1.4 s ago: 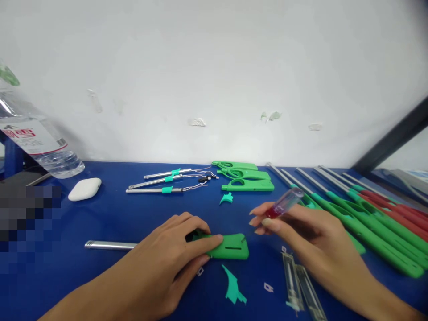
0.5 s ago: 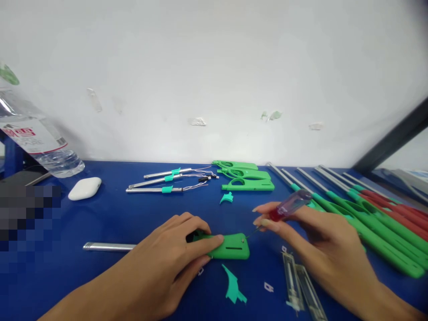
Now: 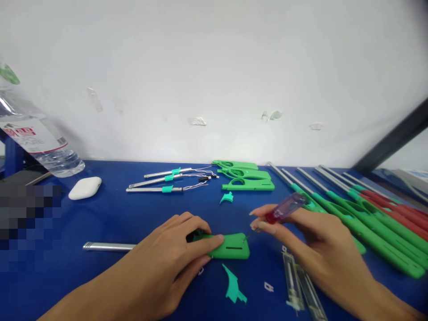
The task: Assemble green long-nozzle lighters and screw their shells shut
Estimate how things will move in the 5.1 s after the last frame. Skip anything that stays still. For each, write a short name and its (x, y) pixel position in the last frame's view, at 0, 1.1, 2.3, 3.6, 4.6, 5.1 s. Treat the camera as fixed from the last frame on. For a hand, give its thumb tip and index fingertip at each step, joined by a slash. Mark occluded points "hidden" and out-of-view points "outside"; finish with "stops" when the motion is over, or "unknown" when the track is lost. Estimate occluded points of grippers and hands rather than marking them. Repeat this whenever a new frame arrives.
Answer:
small screwdriver with red and purple handle: (273, 217) (273, 231) (275, 218) (282, 229) (278, 227) (281, 230)
left hand: (204, 250)/(234, 241) (210, 256)/(230, 251) (207, 256)/(234, 247) stops
right hand: (263, 221)/(253, 223) (289, 228)/(276, 212) (284, 227)/(272, 188) (281, 230)/(269, 202) (288, 223)/(271, 198) (282, 232)/(271, 206)

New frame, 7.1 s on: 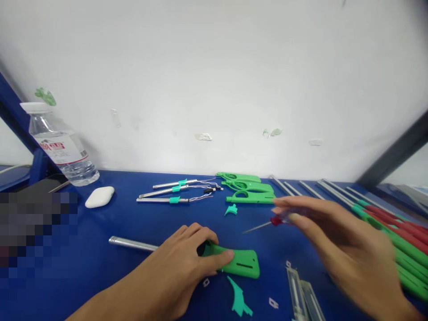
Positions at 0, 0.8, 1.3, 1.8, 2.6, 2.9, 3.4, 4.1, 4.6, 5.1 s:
green long-nozzle lighter: (211, 255) (226, 230) hidden hidden hidden (321, 216) hidden hidden (324, 222) (324, 222)
small screwdriver with red and purple handle: (276, 220) (251, 215) stops
green lighter shell half: (252, 199) (252, 199) (252, 199) (252, 199) (252, 199) (252, 199) (252, 199) (261, 195) (234, 238) (232, 248)
green lighter shell half: (252, 196) (252, 196) (252, 196) (252, 196) (252, 196) (252, 196) (252, 196) (263, 192) (237, 234) (247, 226)
left hand: (198, 261)/(236, 259) (205, 241)/(224, 218) unknown
right hand: (290, 217)/(280, 207) (270, 244)/(251, 222) unknown

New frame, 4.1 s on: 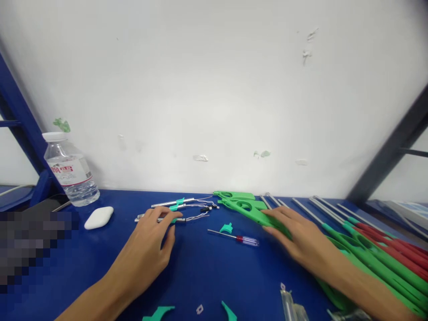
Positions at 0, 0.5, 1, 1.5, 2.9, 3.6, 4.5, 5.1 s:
green lighter shell half: (253, 215) (227, 259) (226, 269) (225, 276) (225, 276) (221, 261) (224, 250) (224, 250)
green lighter shell half: (254, 212) (229, 254) (241, 246) (239, 248) (241, 246) (240, 252) (235, 275) (239, 278)
metal nozzle tube with teal collar and wires: (173, 219) (173, 219) (173, 219) (174, 219) (175, 222) (176, 228) (177, 230) (205, 271)
left hand: (175, 225)/(183, 216) (207, 249)/(212, 243) (204, 244)/(202, 246) (177, 228)/(185, 221) (172, 227)/(191, 211) (181, 229)/(191, 215) (186, 228)/(194, 216) (212, 276)/(226, 264)
right hand: (265, 228)/(259, 215) (250, 278)/(239, 250) (256, 255)/(245, 244) (250, 283)/(242, 264) (275, 255)/(239, 245) (260, 257)/(237, 243) (256, 268)/(237, 259) (251, 288)/(240, 271)

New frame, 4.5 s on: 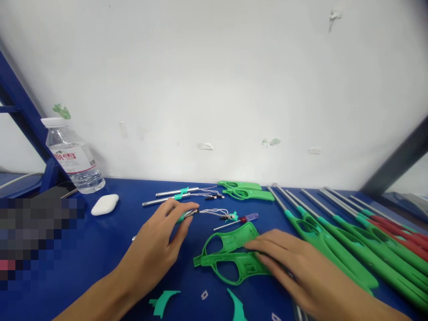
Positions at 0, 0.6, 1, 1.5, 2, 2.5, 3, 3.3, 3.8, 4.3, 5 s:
green lighter shell half: (241, 263) (248, 268) (246, 264) stops
metal nozzle tube with teal collar and wires: (181, 218) (211, 263) (214, 269) (217, 274) (217, 275) (215, 275) (215, 275) (214, 276) (202, 259) (201, 249) (196, 249)
left hand: (190, 216)/(199, 205) (218, 266)/(233, 254) (224, 276)/(235, 263) (227, 280)/(239, 267) (229, 279)/(239, 267) (229, 279)/(238, 267) (227, 284)/(238, 269) (227, 283)/(239, 266) (207, 264)/(234, 247) (205, 248)/(227, 236) (206, 244)/(221, 233)
right hand: (263, 258)/(243, 248) (260, 279)/(249, 262) (267, 277)/(250, 273) (263, 277)/(249, 270) (265, 281)/(253, 279) (269, 285)/(253, 280) (262, 280)/(248, 280) (267, 292)/(248, 281) (269, 267)/(253, 242) (264, 253)/(256, 242) (256, 275)/(252, 251)

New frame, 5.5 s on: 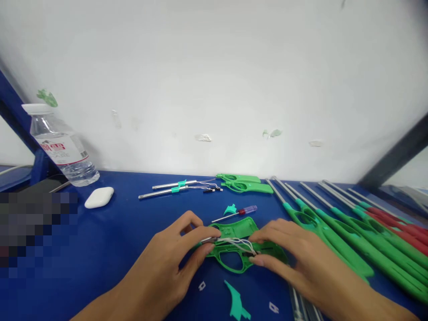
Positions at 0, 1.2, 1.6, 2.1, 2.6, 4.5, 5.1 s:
teal plastic trigger: hidden hidden hidden hidden hidden (164, 288) (215, 259)
left hand: (206, 241)/(226, 233) (205, 246)/(221, 247) (203, 241)/(219, 251) (202, 243)/(216, 251) (200, 243)/(217, 252) (167, 276)/(165, 291) (206, 255)/(225, 261)
right hand: (253, 255)/(248, 247) (255, 257)/(253, 259) (255, 257)/(254, 258) (255, 258)/(253, 259) (255, 257)/(253, 259) (256, 256)/(255, 263) (256, 256)/(254, 265)

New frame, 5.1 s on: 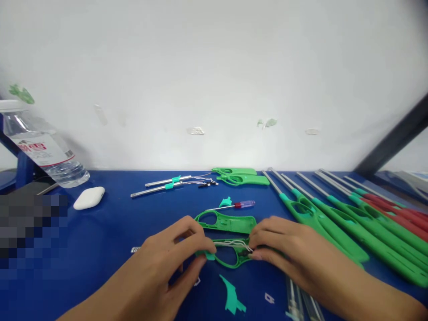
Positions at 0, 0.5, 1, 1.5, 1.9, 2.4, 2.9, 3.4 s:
metal nozzle tube with teal collar and wires: (191, 245) (193, 245) (193, 245) (197, 240) stops
teal plastic trigger: (207, 256) (223, 263) (228, 255) (240, 250) (242, 249) (240, 247) (241, 249) (241, 251)
left hand: (198, 253)/(218, 258) (214, 246)/(224, 256) (215, 245)/(228, 251) (225, 239)/(234, 249) (226, 238)/(240, 245) (218, 234)/(243, 240) (220, 237)/(242, 243) (234, 255)/(244, 251)

